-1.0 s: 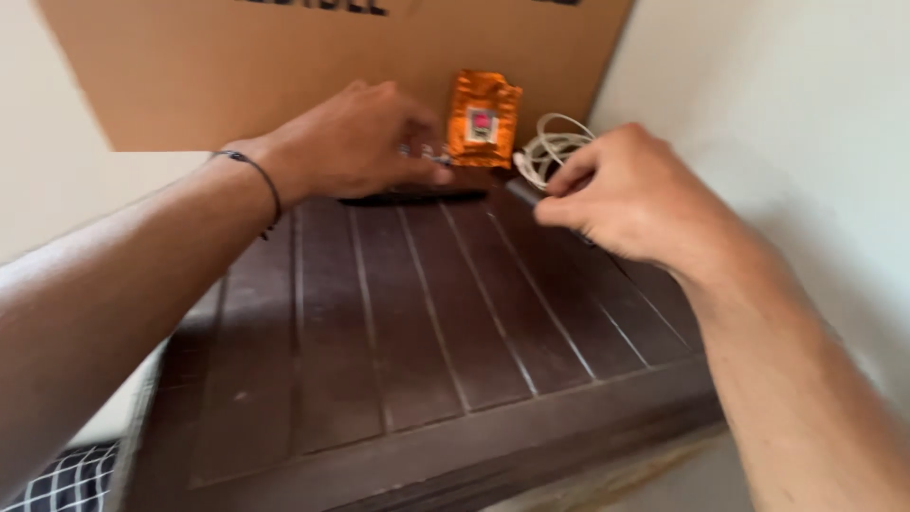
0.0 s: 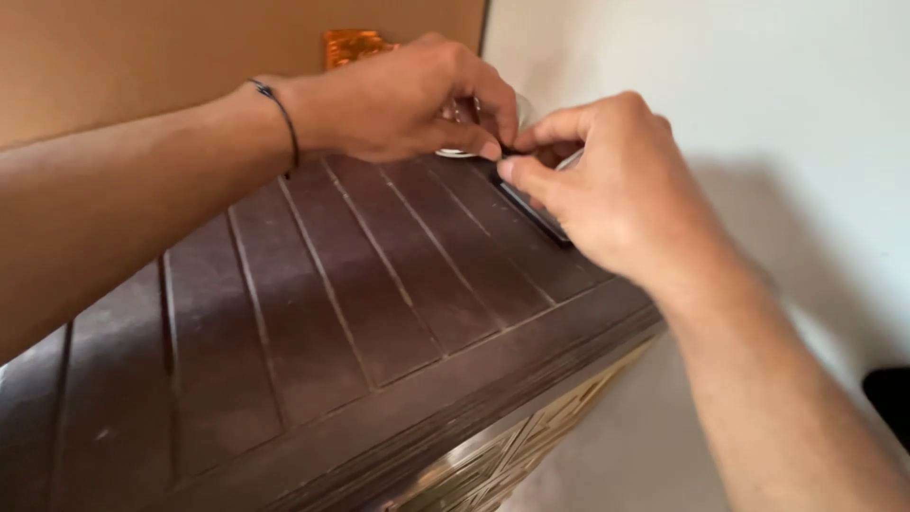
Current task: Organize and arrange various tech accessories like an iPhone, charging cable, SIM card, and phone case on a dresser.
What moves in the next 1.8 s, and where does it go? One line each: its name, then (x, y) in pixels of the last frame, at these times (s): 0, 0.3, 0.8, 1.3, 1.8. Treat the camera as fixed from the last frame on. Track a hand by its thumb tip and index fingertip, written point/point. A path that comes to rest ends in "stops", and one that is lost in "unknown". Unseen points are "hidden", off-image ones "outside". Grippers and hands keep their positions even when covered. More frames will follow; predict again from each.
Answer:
slim black pen: (509, 151) (564, 187) (536, 211) hidden hidden
round black jar: hidden (166, 165) (166, 165) (166, 165) (164, 187)
left hand: (495, 153)/(500, 143) (546, 187)/(565, 181) (518, 218)/(537, 202) (183, 162)/(153, 109) (142, 216)/(133, 175)
right hand: (515, 170)/(525, 161) (571, 205)/(584, 195) (554, 238)/(572, 228) (257, 179)/(273, 147) (183, 217)/(176, 166)

